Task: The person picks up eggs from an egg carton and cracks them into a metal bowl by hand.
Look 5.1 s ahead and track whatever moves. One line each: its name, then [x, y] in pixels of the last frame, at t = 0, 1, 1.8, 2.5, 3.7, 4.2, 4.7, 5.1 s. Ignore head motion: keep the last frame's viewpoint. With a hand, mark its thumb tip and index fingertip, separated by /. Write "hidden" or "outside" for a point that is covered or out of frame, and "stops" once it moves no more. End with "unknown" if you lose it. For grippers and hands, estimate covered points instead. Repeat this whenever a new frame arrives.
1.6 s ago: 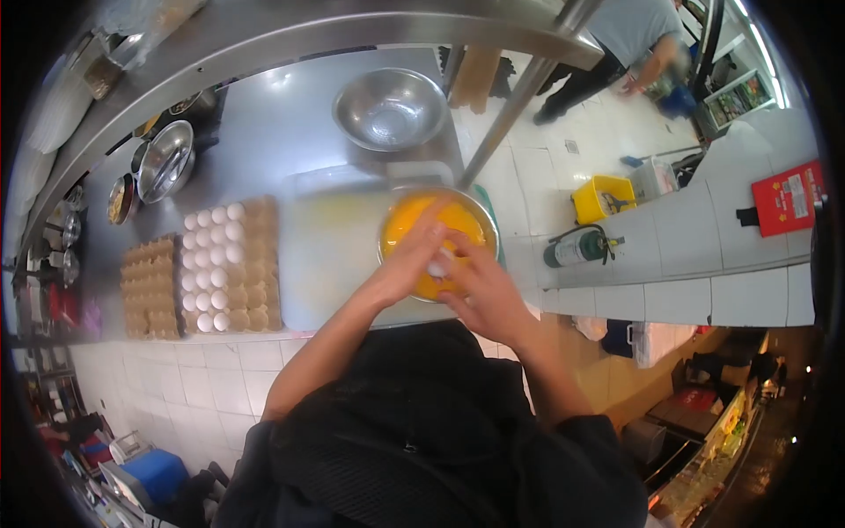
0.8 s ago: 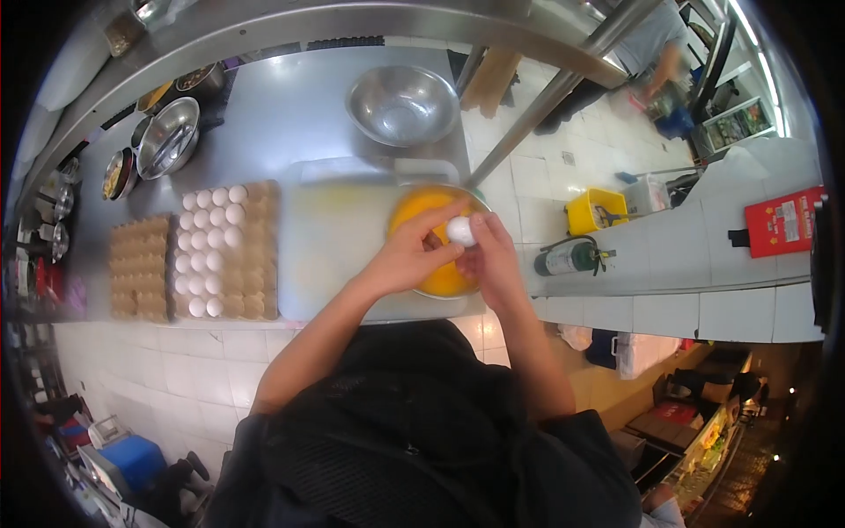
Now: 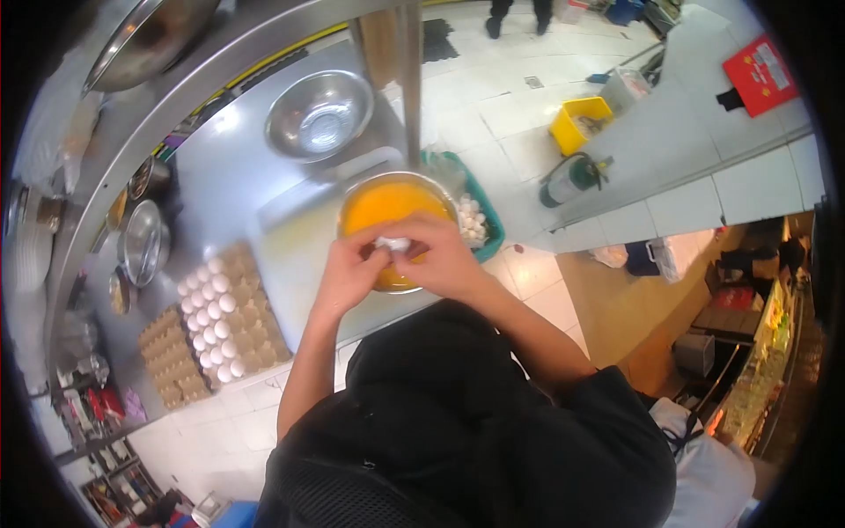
white egg: [392, 244] [391, 223] hidden hidden hidden hidden hidden hidden
white egg: [238, 367] [238, 367] [235, 369] [208, 395] [198, 362] [193, 363] [239, 320] [249, 315]
white egg: [228, 348] [228, 348] [228, 348] [227, 349] [271, 300] [268, 307] [258, 301] [237, 311]
left hand: [381, 250]/[393, 224] [388, 245]/[372, 175] [237, 366]/[226, 372] [199, 402]/[200, 388] [184, 375]/[190, 346] [182, 379]/[188, 348] [243, 319]/[232, 302] [261, 305]/[240, 286]
right hand: [397, 251]/[385, 232] [409, 234]/[384, 216] [265, 269]/[248, 255] [230, 351]/[216, 357] [259, 304]/[256, 292] [256, 313]/[253, 301] [250, 323]/[239, 295] [243, 322]/[215, 307]

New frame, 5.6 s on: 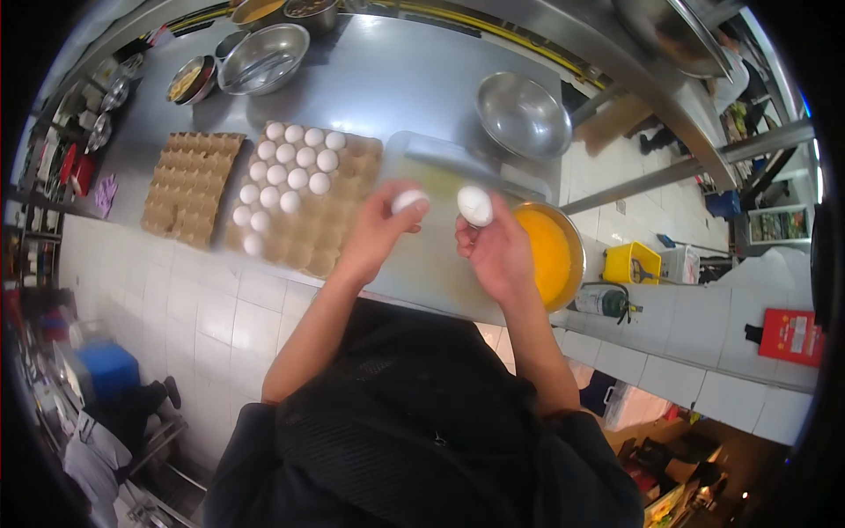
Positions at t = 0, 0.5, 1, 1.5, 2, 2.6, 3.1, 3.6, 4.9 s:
white egg: [409, 203] [429, 238] [439, 229] [439, 229] [439, 229] [432, 214] [555, 261] [581, 314] [595, 276]
white egg: [475, 205] [537, 240] [546, 248] [573, 256] [603, 258] hidden hidden hidden hidden
left hand: [424, 204]/[420, 185] [429, 248]/[436, 222] [548, 248]/[555, 235] [556, 250]/[572, 240] [596, 259]/[631, 229] [426, 223]/[431, 196] [541, 270]/[533, 235] [562, 261]/[564, 244] [578, 272]/[588, 257]
right hand: [498, 196]/[475, 196] [563, 232]/[542, 230] [563, 246]/[559, 239] [580, 263]/[582, 245] [600, 265]/[612, 238] [595, 283]/[604, 274] [527, 287]/[551, 249] [569, 314]/[590, 308] [578, 276]/[589, 259]

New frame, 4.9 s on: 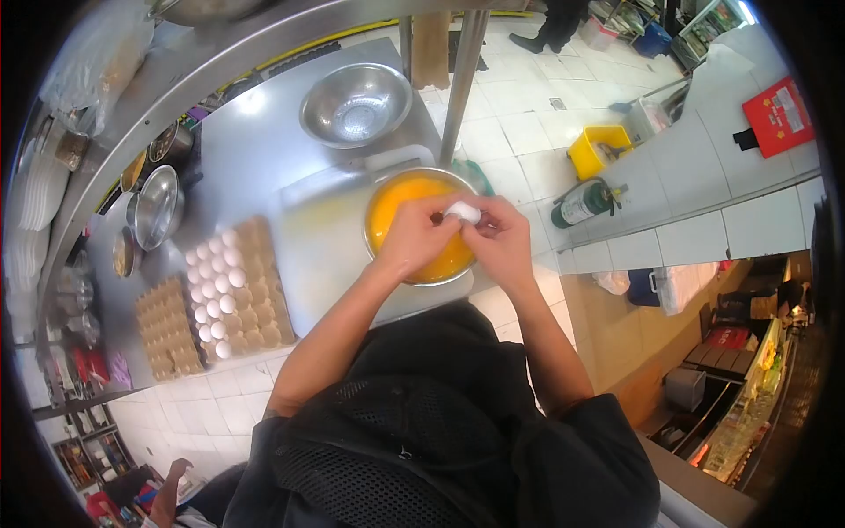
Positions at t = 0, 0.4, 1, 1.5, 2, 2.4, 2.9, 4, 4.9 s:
white egg: [462, 213] [458, 212] [455, 213] [453, 205] [508, 181] hidden hidden hidden hidden
white egg: [223, 348] [223, 348] [223, 348] [223, 348] [223, 348] [223, 348] [223, 349] [221, 284] [259, 284]
white egg: [218, 330] [218, 330] [218, 330] [218, 330] [218, 330] [218, 330] [218, 330] [257, 268] [291, 261]
left hand: [455, 217]/[464, 193] [450, 214]/[458, 200] [445, 211]/[455, 199] [434, 211]/[445, 187] [508, 167]/[492, 115] [278, 222]/[289, 211] [222, 351]/[213, 354] [207, 296]/[212, 267] [252, 294]/[249, 263]
right hand: [463, 219]/[464, 195] [463, 216]/[461, 194] [459, 213]/[455, 197] [474, 211]/[458, 185] [517, 188]/[536, 164] [565, 217]/[555, 217] [229, 328]/[214, 323] [249, 282]/[230, 248] [280, 281]/[273, 213]

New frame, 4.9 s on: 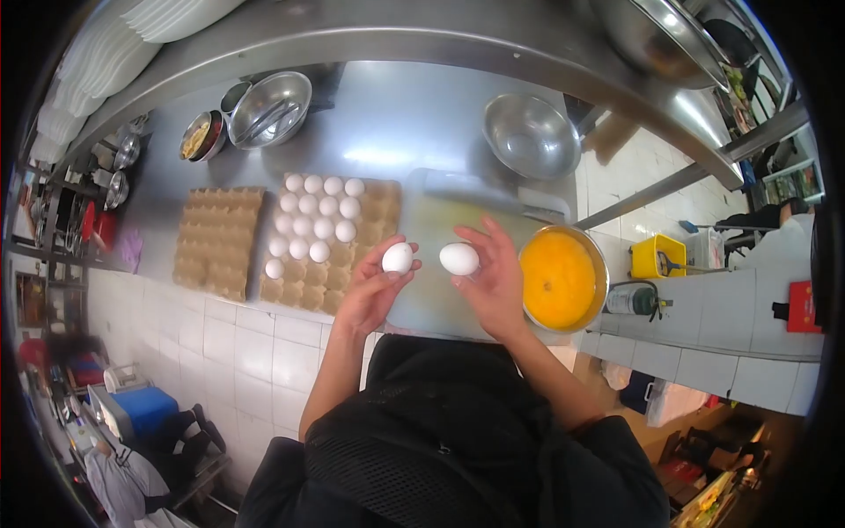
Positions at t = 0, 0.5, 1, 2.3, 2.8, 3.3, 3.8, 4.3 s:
white egg: [397, 259] [425, 246] [468, 247] [558, 277] [553, 270] [568, 271] hidden hidden
white egg: [459, 259] [573, 345] [547, 351] [602, 279] [575, 273] [586, 273] hidden hidden
white egg: [275, 268] [275, 268] [275, 268] [275, 268] [275, 268] [275, 268] [278, 253] [280, 250]
left hand: [398, 269]/[402, 234] [424, 258]/[431, 227] [472, 259]/[474, 227] [580, 287]/[583, 256] [575, 276]/[578, 259] [589, 280]/[600, 244] [304, 254]/[280, 248] [302, 246]/[294, 234]
right hand: [455, 277]/[484, 212] [591, 324]/[609, 293] [563, 361]/[570, 339] [629, 270]/[615, 271] [583, 285]/[590, 264] [594, 287]/[598, 266] [610, 282]/[635, 266] [637, 279]/[646, 265]

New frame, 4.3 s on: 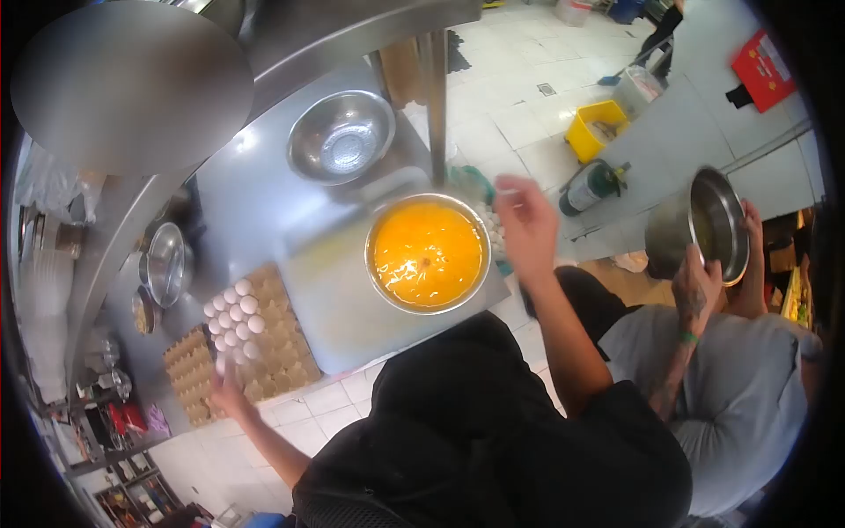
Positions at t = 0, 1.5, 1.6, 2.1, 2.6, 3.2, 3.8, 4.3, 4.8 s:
white egg: hidden [413, 253] [414, 254] [418, 244] [418, 247] [406, 275] [390, 255] [382, 254] [512, 181]
white egg: [222, 367] [440, 255] [439, 256] [444, 243] [459, 245] [462, 233] [411, 250] [412, 245] [540, 195]
left hand: [227, 358]/[221, 351] [409, 256]/[414, 226] [412, 257]/[420, 229] [409, 255]/[421, 226] [420, 255]/[423, 221] [407, 249]/[418, 240] [410, 250]/[410, 236] [399, 253]/[402, 232] [537, 182]/[526, 160]
right hand: [497, 200]/[499, 177] [420, 255]/[420, 236] [421, 256]/[422, 236] [427, 246]/[427, 231] [452, 242]/[446, 223] [471, 226]/[460, 207] [419, 256]/[418, 229] [434, 252]/[419, 226] [525, 202]/[535, 165]

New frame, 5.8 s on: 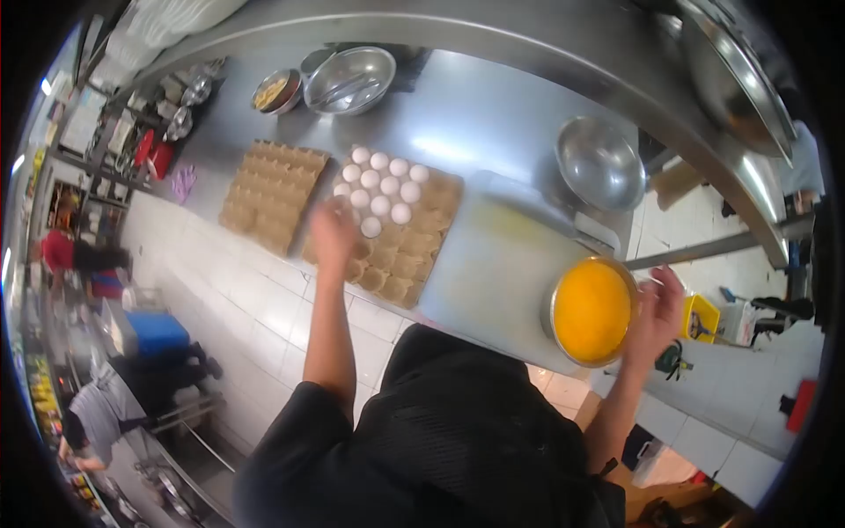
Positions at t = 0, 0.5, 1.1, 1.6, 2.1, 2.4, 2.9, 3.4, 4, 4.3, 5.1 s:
white egg: [338, 209] [325, 208] [528, 256] [607, 319] [591, 303] [588, 304] [594, 305] [626, 316] [609, 310] [630, 353] [617, 330]
white egg: [371, 227] [368, 229] [605, 302] [647, 329] [614, 309] [609, 309] [614, 311] [641, 322] hidden hidden hidden
left hand: [350, 205]/[342, 193] [327, 208]/[321, 204] [523, 257]/[543, 234] [605, 337]/[623, 309] [616, 314]/[618, 296] [609, 313]/[617, 293] [606, 311]/[621, 297] [640, 332]/[659, 314] [635, 290]/[635, 273] [649, 324]/[650, 313] [614, 340]/[628, 318]
right hand: [650, 281]/[659, 268] [367, 237]/[366, 215] [597, 303]/[627, 288] [643, 332]/[660, 312] [624, 314]/[628, 301] [611, 321]/[623, 301] [623, 325]/[630, 307] [642, 338]/[653, 321] [625, 363]/[646, 357] [621, 364]/[639, 341] [634, 325]/[628, 322]

